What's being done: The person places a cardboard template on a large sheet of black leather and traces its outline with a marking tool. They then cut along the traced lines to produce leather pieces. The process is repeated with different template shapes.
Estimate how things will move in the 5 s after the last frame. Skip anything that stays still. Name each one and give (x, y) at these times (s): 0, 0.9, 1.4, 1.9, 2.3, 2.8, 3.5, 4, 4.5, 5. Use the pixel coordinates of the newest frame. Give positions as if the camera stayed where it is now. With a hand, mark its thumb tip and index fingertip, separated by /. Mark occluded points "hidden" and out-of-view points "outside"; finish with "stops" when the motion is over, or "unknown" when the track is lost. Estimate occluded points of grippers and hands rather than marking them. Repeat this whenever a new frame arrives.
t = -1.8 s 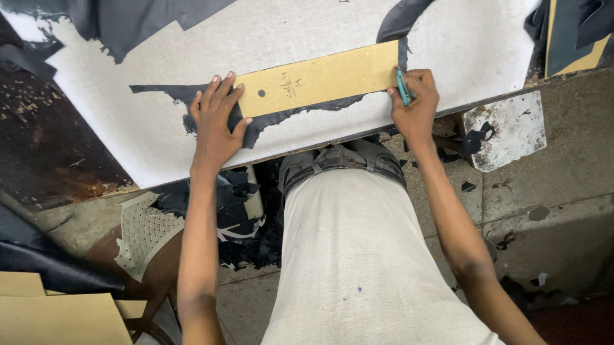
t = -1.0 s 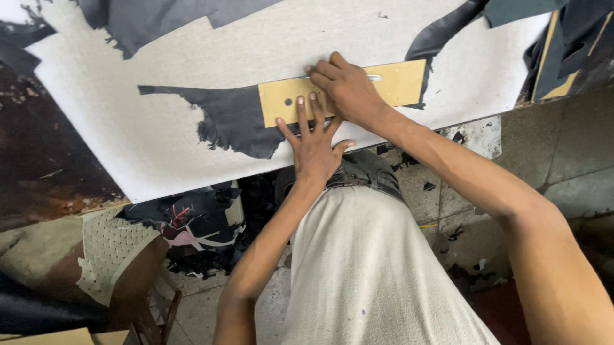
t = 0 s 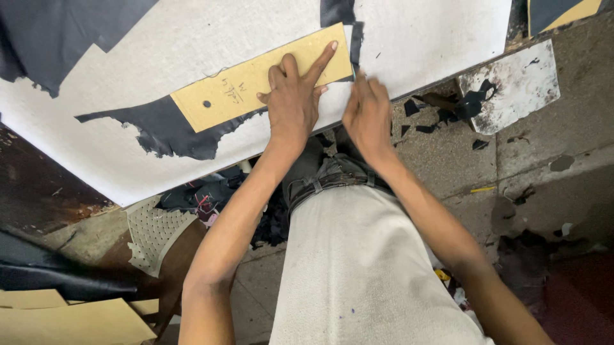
teal cutting knife: (355, 73) (207, 124) (239, 124) (269, 123) (411, 60) (390, 16) (394, 88) (537, 66) outside outside
short rectangular cardboard template: (261, 79) (291, 79) (282, 89) (299, 78) (283, 69) (281, 112) (283, 99) hidden hidden hidden
ragged black leather remnant: (173, 129) (173, 129) (173, 129) (173, 129) (173, 129) (173, 129) (173, 129) (168, 115) (247, 87) hidden
rectangular cut leather piece: hidden hidden hidden hidden hidden (262, 75) (280, 124) (465, 25) outside outside
large black leather sheet: (62, 34) (62, 34) (62, 34) (62, 34) (62, 34) (62, 34) (62, 34) (62, 34) (62, 34) (118, 7)
left hand: (325, 89)/(336, 43) (212, 81)/(271, 61) (225, 87)/(274, 69) (254, 75)/(292, 54) (243, 79)/(285, 48) (254, 129)/(255, 108) (281, 133)/(283, 125) (198, 114)/(173, 106) (266, 95)/(263, 84) (335, 64)/(334, 45)
right hand: (357, 86)/(355, 71) (199, 113)/(190, 96) (221, 144)/(214, 122) (241, 135)/(217, 124) (371, 85)/(340, 69) (397, 26)/(391, 25) (385, 91)/(369, 88) (502, 62)/(504, 50) outside outside

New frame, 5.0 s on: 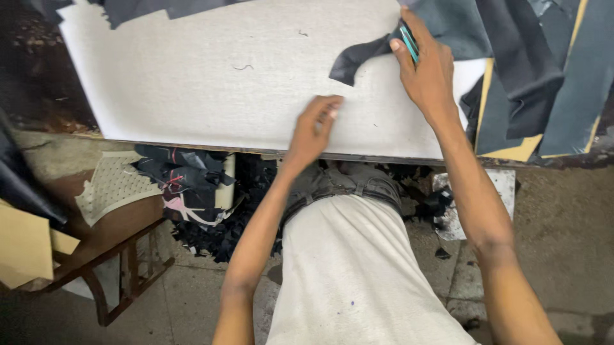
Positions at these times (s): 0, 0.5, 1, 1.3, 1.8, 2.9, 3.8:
teal cutting knife: (409, 43) (437, 27) (538, 18) outside outside (432, 112) (469, 145)
large black leather sheet: (201, 6) outside outside outside outside (217, 50) (281, 57)
left hand: (333, 117)/(339, 103) outside outside outside unknown
right hand: (396, 43)/(408, 16) (427, 40)/(431, 29) outside outside outside (400, 109)/(426, 116) (452, 132)/(457, 131)

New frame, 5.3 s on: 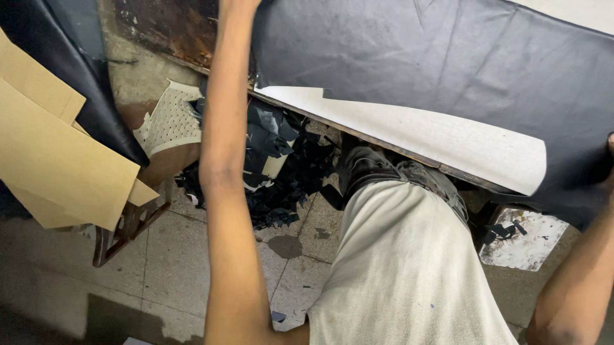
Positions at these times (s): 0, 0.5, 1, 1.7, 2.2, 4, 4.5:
teal cutting knife: hidden hidden outside (609, 187) outside outside outside
large black leather sheet: (393, 58) (414, 59) (414, 55) (424, 69) (416, 63) (402, 47) (402, 47)
right hand: (598, 128)/(607, 134) (609, 145)/outside (589, 170)/(605, 189) (588, 174)/(598, 178) outside (607, 235)/outside outside

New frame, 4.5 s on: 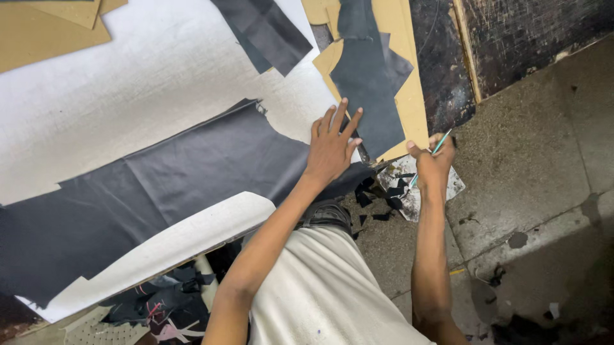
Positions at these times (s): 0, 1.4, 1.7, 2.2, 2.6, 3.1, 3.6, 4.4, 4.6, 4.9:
teal cutting knife: (433, 154) (375, 203) (382, 187) (307, 130) (295, 124) (284, 139) (281, 118) (268, 91) (267, 93) (278, 133)
large black leather sheet: (153, 187) (153, 187) (153, 187) (153, 187) (153, 187) (153, 187) (153, 187) (168, 222) (163, 224) (96, 235)
long curved cardboard template: hidden (321, 187) (274, 186) (186, 155) (186, 160) (180, 168) (169, 172) (178, 172) stops
left hand: (356, 142)/(358, 112) (233, 225)/(234, 208) (180, 224)/(170, 205) (116, 212)/(85, 204) (119, 217)/(94, 207) (117, 222)/(91, 212) (123, 210)/(92, 199) (265, 149)/(244, 125) stops
right hand: (410, 143)/(429, 139) (386, 181)/(370, 176) (382, 161)/(378, 168) (288, 121)/(293, 101) (285, 128)/(284, 112) (269, 152)/(273, 117) (264, 129)/(270, 108) (259, 103)/(262, 95) (263, 101)/(263, 92) (263, 143)/(261, 118)

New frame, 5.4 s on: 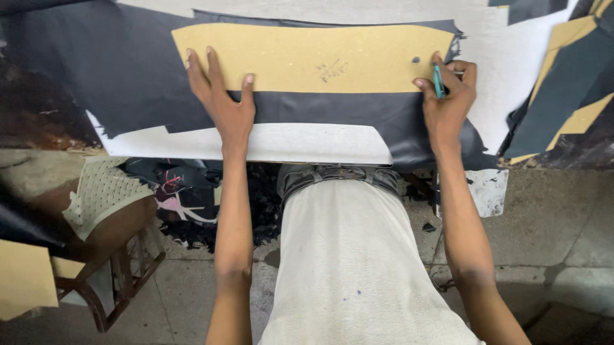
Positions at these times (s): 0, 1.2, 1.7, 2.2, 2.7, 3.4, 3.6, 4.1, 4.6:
teal cutting knife: (438, 80) (304, 9) (202, 1) outside (319, 17) (439, 43) (471, 50) (447, 54) (417, 119)
long curved cardboard template: (315, 58) (315, 52) (315, 53) (308, 50) (310, 49) (304, 68) (301, 64) stops
left hand: (251, 75)/(208, 49) (299, 75)/(228, 43) (313, 73)/(264, 43) (319, 76)/(259, 36) (313, 82)/(251, 44) (292, 95)/(213, 55) (284, 89)/(208, 45) (401, 89)/(435, 40) (401, 91)/(433, 44)
right hand: (414, 84)/(435, 54) (315, 23)/outside (233, 57)/(216, 67) (246, 4)/(226, 1) (249, 36)/(219, 10) (459, 57)/(445, 29) (485, 64)/(476, 49) (445, 63)/(450, 51) (415, 123)/(419, 114)

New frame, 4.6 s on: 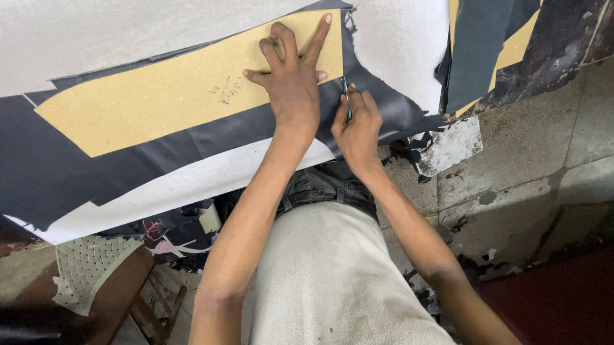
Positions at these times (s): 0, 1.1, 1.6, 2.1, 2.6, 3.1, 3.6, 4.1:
teal cutting knife: (346, 99) outside (299, 17) (261, 69) (226, 116) (427, 50) (358, 34) hidden
long curved cardboard template: (197, 88) (205, 71) (221, 64) (225, 66) (234, 63) (210, 77) (216, 64) outside
left hand: (322, 74)/(328, 18) (321, 61)/(321, 6) (148, 88)/(96, 82) (146, 77)/(125, 67) (153, 61)/(140, 59) (182, 107)/(111, 83) (67, 110)/(74, 127) outside
right hand: (346, 104)/(346, 93) outside (253, 160)/(249, 155) (150, 134)/(112, 130) (185, 140)/(164, 127) (383, 78)/(351, 58) (348, 44)/(352, 22) (341, 44)/(346, 25)

